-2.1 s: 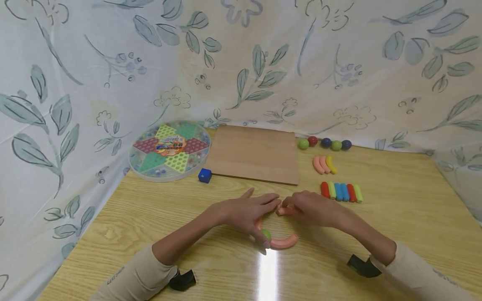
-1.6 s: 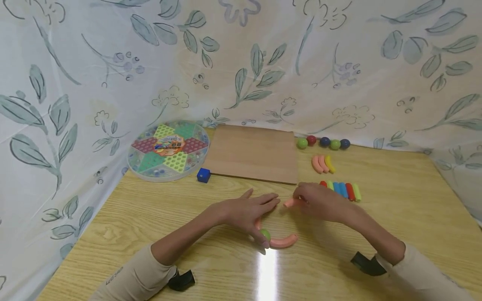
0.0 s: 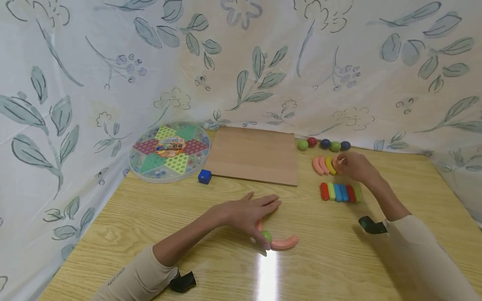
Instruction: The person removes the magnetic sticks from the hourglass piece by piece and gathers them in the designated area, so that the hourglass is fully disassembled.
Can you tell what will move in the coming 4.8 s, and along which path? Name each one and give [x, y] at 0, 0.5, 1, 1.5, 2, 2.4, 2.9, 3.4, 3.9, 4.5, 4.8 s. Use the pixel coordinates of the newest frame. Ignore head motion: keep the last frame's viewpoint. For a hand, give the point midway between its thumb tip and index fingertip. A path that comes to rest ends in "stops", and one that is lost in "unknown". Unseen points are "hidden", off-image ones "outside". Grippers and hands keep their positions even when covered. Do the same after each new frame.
pink curved magnetic stick: [285, 245] [285, 245] [285, 245] [285, 245] [285, 245] [282, 245] [281, 245] [279, 246] [288, 236] [348, 163] [343, 165]
right hand: [340, 165] [335, 165] [333, 167] [332, 163] [297, 217] [280, 248] [273, 249] [274, 249] [285, 237] [349, 163] [348, 164]

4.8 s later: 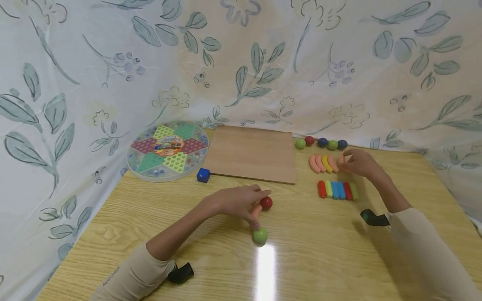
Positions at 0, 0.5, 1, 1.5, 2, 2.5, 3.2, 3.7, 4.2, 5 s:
red magnetic ball: [266, 203] [268, 204] [272, 203] [271, 201] [287, 192] [354, 151] [354, 146] [352, 146] [353, 145] [355, 143]
green magnetic ball: [260, 236] [261, 235] [264, 237] [258, 236] [257, 235] [257, 235] [257, 234] [256, 235] [255, 232] [250, 227]
left hand: [268, 212] [265, 216] [264, 214] [263, 212] [265, 212] [265, 212] [263, 212] [263, 211] [261, 213] [257, 225]
right hand: [345, 161] [341, 159] [280, 201] [270, 209] [283, 198] [349, 153] [357, 148] [357, 147] [330, 154] [267, 217]

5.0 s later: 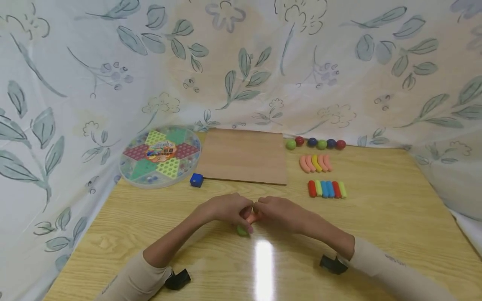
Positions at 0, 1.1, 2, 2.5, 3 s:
pink curved magnetic stick: [252, 218] [339, 155] [332, 161] stops
green magnetic ball: [243, 229] [243, 229] [243, 222] [266, 209] hidden
left hand: [250, 227] [249, 230] [254, 222] [268, 203] [262, 204]
right hand: [260, 218] [340, 158] [332, 164] [263, 210] unknown

